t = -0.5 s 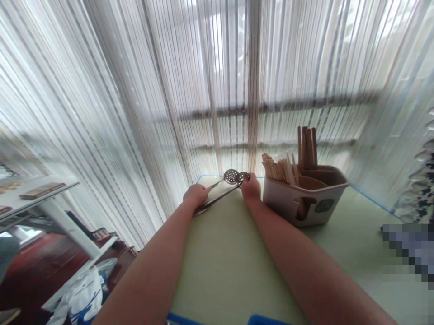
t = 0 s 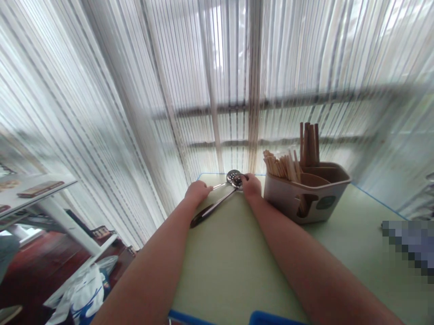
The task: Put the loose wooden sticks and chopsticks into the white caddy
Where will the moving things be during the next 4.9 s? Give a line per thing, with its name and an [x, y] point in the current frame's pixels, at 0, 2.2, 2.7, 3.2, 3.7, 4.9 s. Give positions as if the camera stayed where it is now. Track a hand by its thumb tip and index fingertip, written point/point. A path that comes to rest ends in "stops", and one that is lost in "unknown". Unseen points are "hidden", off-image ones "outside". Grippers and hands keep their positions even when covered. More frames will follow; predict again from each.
steel slotted ladle: [218, 203] [218, 203] [215, 206] [214, 210] [212, 212] [226, 189]
right hand: [242, 176]/[241, 178] [250, 184]/[248, 181] [243, 183]/[244, 182] [242, 186]/[241, 185] [240, 186]/[240, 187] [241, 184]/[243, 174]

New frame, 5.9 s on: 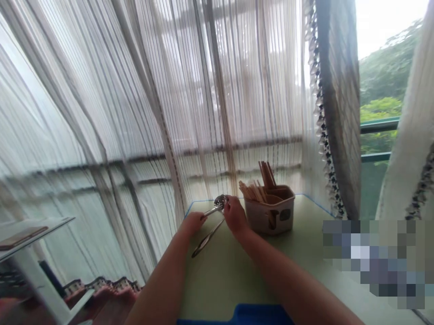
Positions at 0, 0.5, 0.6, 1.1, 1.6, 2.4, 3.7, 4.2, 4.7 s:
steel slotted ladle: [212, 211] [261, 222] [268, 230] [322, 203] [320, 178] [293, 190] [300, 192] [302, 190] [302, 190]
left hand: [207, 217]/[205, 221] [250, 233]/[243, 243] [258, 239]/[251, 250] [259, 237]/[252, 240] [257, 227]/[250, 234] [261, 233]/[254, 239] [260, 232]/[254, 238] [251, 227]/[245, 232] [210, 236]/[205, 235]
right hand: [229, 203]/[225, 197] [277, 219]/[272, 221] [284, 223]/[278, 225] [352, 191]/[337, 197] [348, 167]/[338, 172] [303, 184]/[305, 171] [299, 186]/[304, 184] [299, 203]/[303, 200] [258, 240]/[244, 221]

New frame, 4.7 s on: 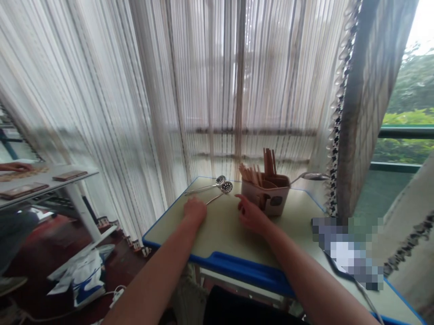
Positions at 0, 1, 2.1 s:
steel slotted ladle: [212, 200] [215, 184] [226, 194]
left hand: [205, 203]/[201, 203] [205, 198]/[205, 198] [211, 205]/[211, 204]
right hand: [244, 215]/[236, 197] [240, 204]/[239, 210] [253, 191]/[246, 191]

